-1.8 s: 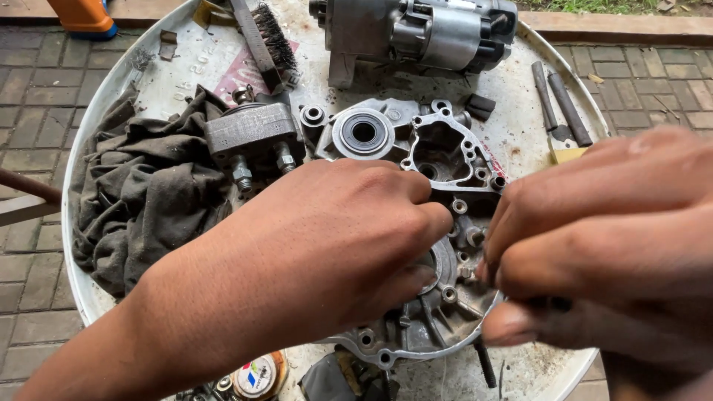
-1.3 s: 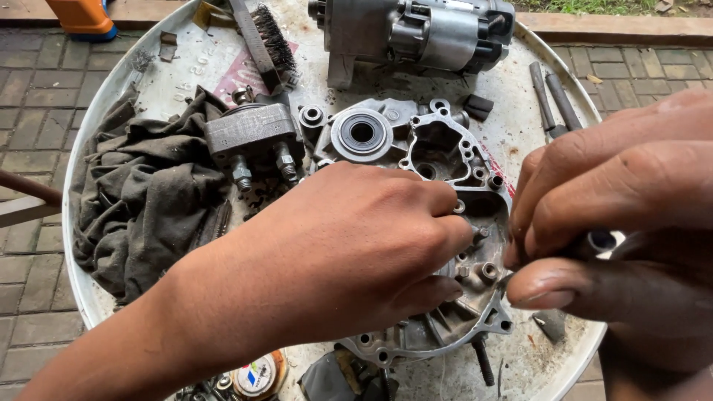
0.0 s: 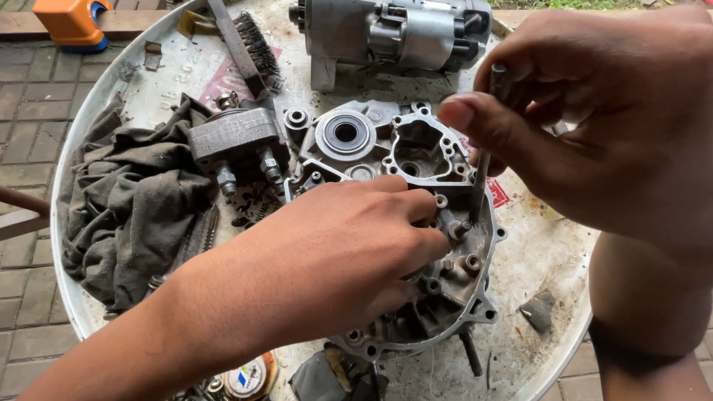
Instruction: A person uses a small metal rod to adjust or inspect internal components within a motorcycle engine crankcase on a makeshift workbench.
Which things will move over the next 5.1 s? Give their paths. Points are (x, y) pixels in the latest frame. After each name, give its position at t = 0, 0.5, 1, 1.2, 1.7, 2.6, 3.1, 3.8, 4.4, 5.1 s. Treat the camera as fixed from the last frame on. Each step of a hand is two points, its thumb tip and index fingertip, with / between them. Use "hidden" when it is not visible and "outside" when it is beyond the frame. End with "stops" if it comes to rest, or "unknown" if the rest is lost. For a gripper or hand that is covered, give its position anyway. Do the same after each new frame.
thin dark metal rod: (486, 150) (481, 137) (494, 141) (507, 158) (501, 172) (533, 241) (511, 264) (533, 287) (532, 187) (444, 158)
left hand: (402, 281)/(407, 265) (389, 270)/(389, 255) (401, 268)/(392, 256) (393, 274)/(381, 255) (401, 281)/(388, 251) (367, 295)/(367, 264) (338, 264)/(377, 263) (348, 299)/(373, 288) (408, 231)/(346, 232) (368, 218)/(333, 210)
right hand: (425, 114)/(475, 121) (425, 100)/(476, 110) (421, 161)/(500, 158) (425, 182)/(489, 187) (428, 198)/(488, 208) (416, 299)/(490, 268) (421, 308)/(439, 306) (446, 337)/(486, 312) (419, 213)/(450, 194) (396, 195)/(408, 142)

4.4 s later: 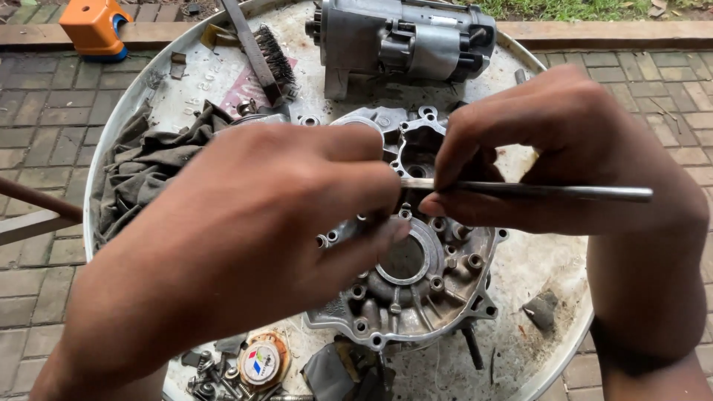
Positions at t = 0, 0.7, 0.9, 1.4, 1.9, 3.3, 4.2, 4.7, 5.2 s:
thin dark metal rod: (524, 190) (444, 164) (414, 175) (400, 182) (389, 189) (382, 195) (387, 205) stops
left hand: (411, 231)/(355, 231) (374, 220)/(342, 213) (349, 230)/(331, 228) (382, 217)/(347, 213) (389, 223)/(373, 210) (379, 225)/(371, 216) (394, 224)/(365, 213) (397, 237)/(354, 218) (374, 239)/(396, 244)
right hand: (421, 214)/(450, 197) (401, 197)/(412, 150) (430, 154)/(433, 124) (407, 156)/(401, 156) (394, 164)/(370, 131) (388, 188)/(378, 157) (385, 179)/(434, 177) (385, 183)/(446, 187) (414, 191)/(385, 179)

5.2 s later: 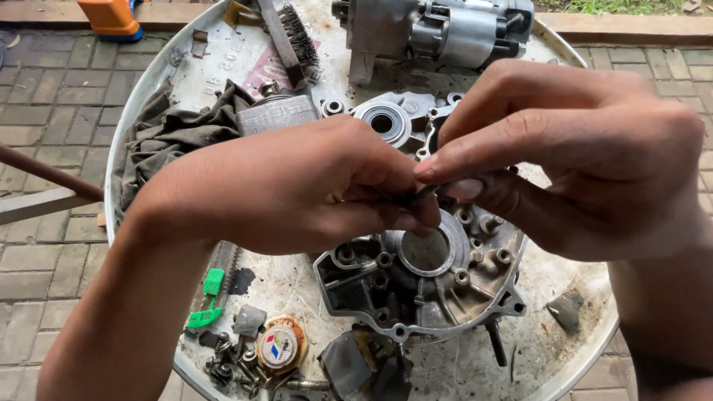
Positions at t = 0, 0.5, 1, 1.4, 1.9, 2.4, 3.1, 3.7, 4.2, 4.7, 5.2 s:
thin dark metal rod: (423, 192) (428, 194) (437, 198) (457, 157) (427, 198) (437, 190) (428, 198) (434, 192) (433, 172) (430, 199) (430, 198)
left hand: (410, 226)/(431, 233) (433, 235)/(409, 245) (438, 219)/(393, 226) (436, 203)/(406, 190) (433, 232)/(409, 207) (411, 203)/(429, 203) (437, 231)/(425, 227) (429, 223)/(435, 222) (449, 215)/(368, 203) (445, 241)/(413, 217) (434, 226)/(417, 228)
right hand: (460, 177)/(428, 163) (438, 205)/(435, 168) (450, 176)/(543, 184) (446, 176)/(487, 173) (437, 203)/(459, 169) (445, 176)/(451, 157) (427, 224)/(463, 175) (450, 190)/(440, 163) (401, 209)/(452, 167) (443, 206)/(449, 179) (440, 206)/(454, 178)

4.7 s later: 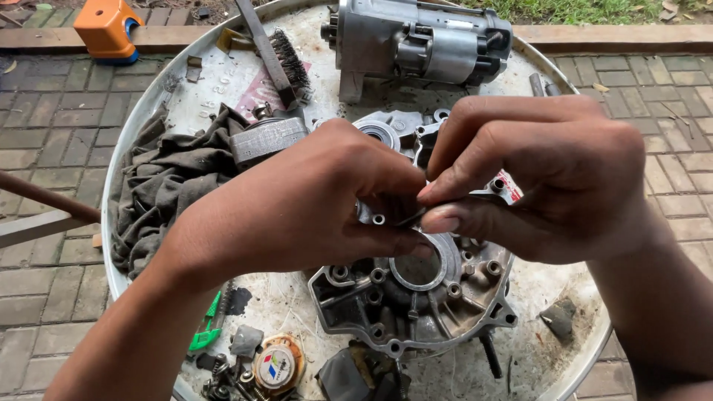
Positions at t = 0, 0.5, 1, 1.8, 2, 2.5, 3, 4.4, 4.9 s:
thin dark metal rod: (417, 216) (416, 215) (409, 224) (413, 220) (414, 216) (416, 208) (413, 228) (417, 195) (410, 201)
left hand: (433, 255)/(402, 233) (421, 241)/(405, 244) (422, 240)/(377, 246) (409, 246)/(393, 249) (403, 240)/(391, 246) (404, 242)/(384, 244) (408, 249)/(386, 250) (412, 220)/(414, 218) (438, 220)/(384, 204)
right hand: (428, 223)/(433, 197) (424, 223)/(437, 196) (420, 232)/(435, 202) (419, 238)/(441, 196) (439, 225)/(394, 193) (449, 208)/(395, 188) (429, 240)/(428, 208) (427, 189)/(418, 157) (417, 191)/(432, 167)

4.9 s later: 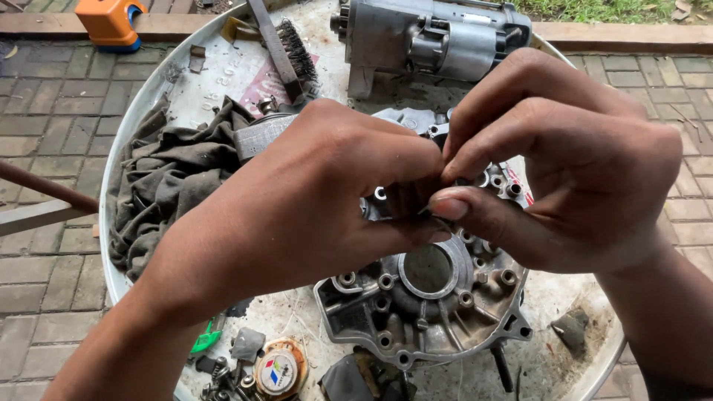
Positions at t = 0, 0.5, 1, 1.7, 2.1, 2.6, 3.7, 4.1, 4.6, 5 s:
thin dark metal rod: (428, 208) (429, 202) (426, 214) (439, 196) (435, 210) (430, 219) (446, 233) (467, 206) (453, 221) (452, 207)
left hand: (457, 229)/(399, 211) (424, 229)/(440, 228) (454, 244)/(453, 194) (423, 233)/(454, 168) (439, 234)/(445, 179) (445, 241)/(469, 190) (486, 281)/(441, 238) (475, 229)/(447, 209) (459, 234)/(462, 228) (453, 231)/(438, 209)
right hand: (435, 198)/(452, 172) (459, 202)/(435, 167) (453, 211)/(441, 174) (454, 191)/(450, 156) (445, 194)/(464, 168) (445, 208)/(461, 172) (481, 222)/(497, 214) (475, 208)/(507, 205) (483, 233)/(469, 204) (464, 209)/(482, 177)

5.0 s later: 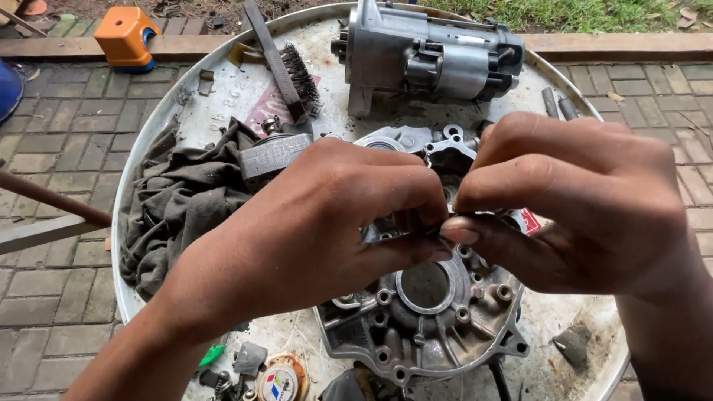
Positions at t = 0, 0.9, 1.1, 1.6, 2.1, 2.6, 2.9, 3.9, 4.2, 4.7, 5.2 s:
thin dark metal rod: (440, 226) (440, 239) (446, 252) (423, 241) (425, 237) (434, 236) (423, 234) (428, 226) (437, 230) (431, 225) (444, 232)
left hand: (442, 249)/(426, 228) (449, 253)/(433, 246) (438, 269)/(455, 265) (449, 254)/(424, 240) (431, 255)/(417, 258) (434, 254)/(416, 242) (424, 251)/(439, 241) (437, 245)/(431, 203) (431, 245)/(419, 207) (440, 229)/(418, 189) (423, 243)/(410, 197)
right hand: (449, 229)/(468, 198) (444, 228)/(465, 203) (452, 244)/(446, 228) (432, 237)/(468, 210) (444, 236)/(443, 211) (436, 257)/(446, 208) (437, 237)/(448, 210) (445, 211)/(456, 181) (446, 214)/(470, 210) (432, 207)/(504, 221) (456, 222)/(460, 228)

